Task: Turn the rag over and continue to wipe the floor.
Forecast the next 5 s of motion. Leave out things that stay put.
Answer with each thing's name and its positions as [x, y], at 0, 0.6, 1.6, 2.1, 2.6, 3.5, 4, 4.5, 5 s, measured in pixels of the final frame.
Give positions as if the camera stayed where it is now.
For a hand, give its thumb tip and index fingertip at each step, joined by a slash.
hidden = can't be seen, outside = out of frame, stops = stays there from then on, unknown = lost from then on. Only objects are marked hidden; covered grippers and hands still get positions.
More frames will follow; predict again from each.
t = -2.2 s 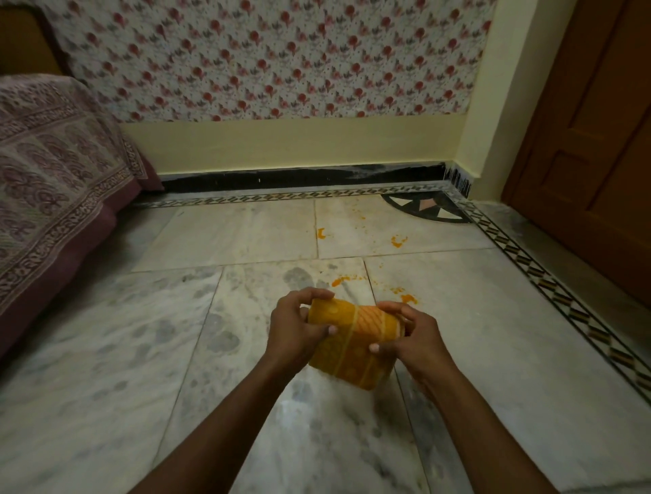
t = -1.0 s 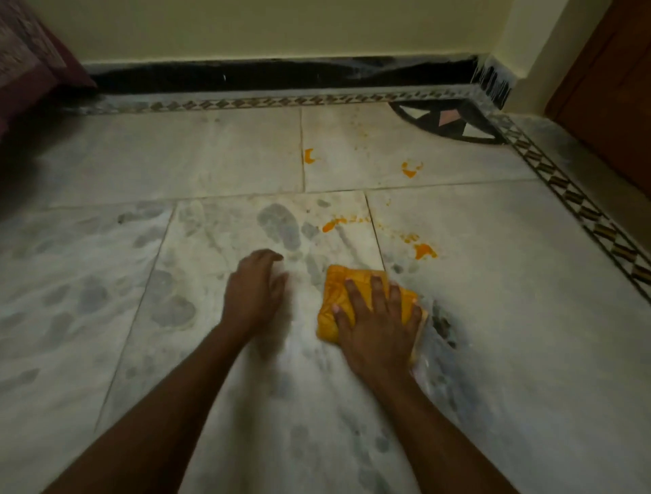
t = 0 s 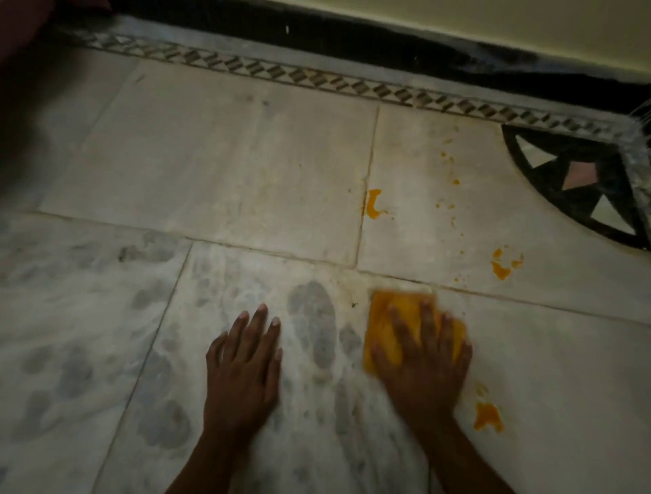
yellow-orange striped rag: [412, 331] [423, 288] [410, 221] [389, 198] [385, 185] [355, 179] [372, 192] [409, 226] [435, 202]
left hand: [277, 356]/[276, 322] [280, 276]/[278, 253] [287, 231]/[284, 207] [287, 230]/[284, 207] [287, 231]/[283, 208] [287, 230]/[284, 209] [288, 231]/[285, 209] [308, 254]/[304, 222] [378, 237]/[374, 210]
right hand: [377, 347]/[396, 310] [385, 289]/[407, 263] [380, 220]/[399, 202] [363, 204]/[376, 185] [360, 186]/[368, 170] [332, 190]/[334, 169] [342, 198]/[347, 178] [379, 225]/[386, 203] [404, 198]/[409, 180]

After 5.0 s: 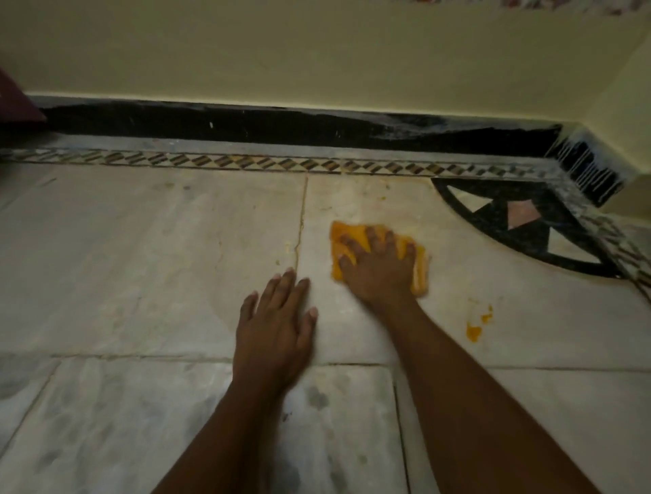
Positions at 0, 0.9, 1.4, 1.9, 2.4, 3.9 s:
yellow-orange striped rag: [378, 258] [418, 216] [399, 226] [408, 272] [415, 214] [398, 185]
left hand: [312, 309]/[306, 277] [311, 304]/[306, 274] [310, 305]/[304, 273] [305, 307]/[298, 274] [308, 234]/[301, 217] [308, 231]/[288, 209]
right hand: [341, 259]/[346, 239] [385, 203]/[401, 193] [358, 224]/[378, 204] [368, 273]/[374, 246] [385, 211]/[391, 194] [366, 179]/[377, 167]

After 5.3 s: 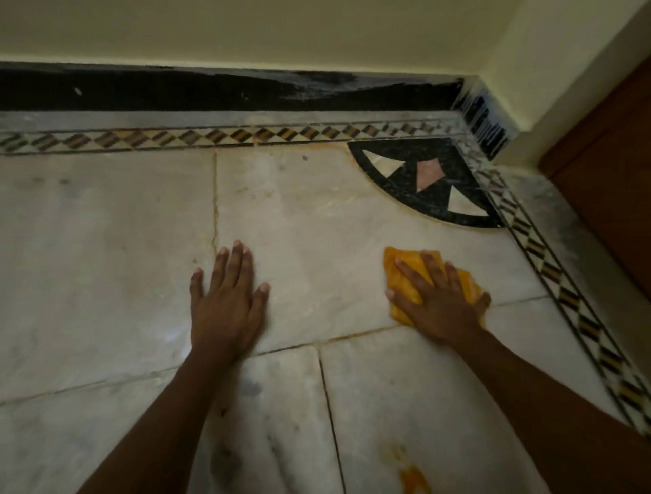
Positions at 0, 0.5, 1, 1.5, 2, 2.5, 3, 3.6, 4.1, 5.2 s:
yellow-orange striped rag: [432, 289] [442, 345] [428, 375] [425, 398] [456, 421] [459, 433] [496, 450] [420, 420] [435, 458] outside
left hand: [262, 282]/[245, 249] [274, 347]/[253, 303] [269, 351]/[251, 309] [273, 361]/[255, 326] [299, 459]/[271, 395] outside/[275, 438] outside outside outside outside
right hand: [392, 293]/[406, 256] [404, 348]/[410, 308] [385, 368]/[403, 331] [380, 398]/[387, 354] [412, 415]/[423, 372] [415, 429]/[424, 384] [447, 444]/[458, 397] [363, 415]/[375, 371] [381, 439]/[394, 397] outside

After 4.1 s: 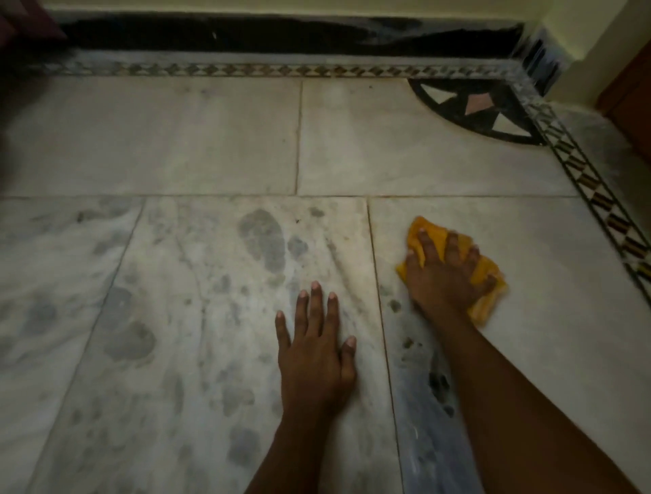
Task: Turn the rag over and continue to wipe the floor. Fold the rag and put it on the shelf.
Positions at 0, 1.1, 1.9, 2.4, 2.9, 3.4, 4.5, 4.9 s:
yellow-orange striped rag: [451, 269] [437, 358] [512, 457] outside outside hidden hidden hidden
left hand: [351, 334]/[331, 290] [358, 379]/[343, 325] outside/[349, 422] outside outside unknown
right hand: [409, 249]/[423, 229] [389, 357]/[394, 318] [465, 440]/[462, 399] outside outside outside unknown

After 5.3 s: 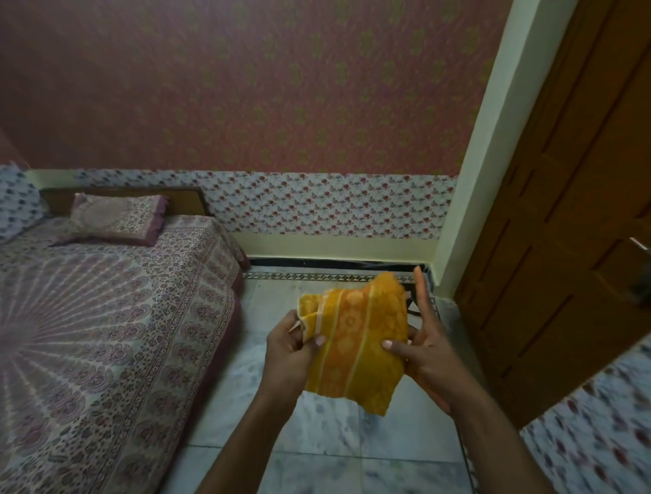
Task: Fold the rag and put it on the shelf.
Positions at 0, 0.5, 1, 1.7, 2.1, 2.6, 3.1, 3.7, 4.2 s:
yellow-orange striped rag: [354, 341] [377, 346] [386, 374] [350, 365] [312, 360] [362, 449] outside outside outside
left hand: [326, 334]/[322, 312] [325, 314]/[326, 320] [352, 354]/[351, 352] [338, 382]/[333, 342] [292, 355]/[278, 347] [327, 417]/[322, 415] outside outside outside
right hand: [377, 340]/[413, 271] [393, 356]/[405, 285] [405, 372]/[402, 305] [371, 365]/[364, 343] [329, 351]/[326, 338] [396, 416]/[396, 399] outside outside outside

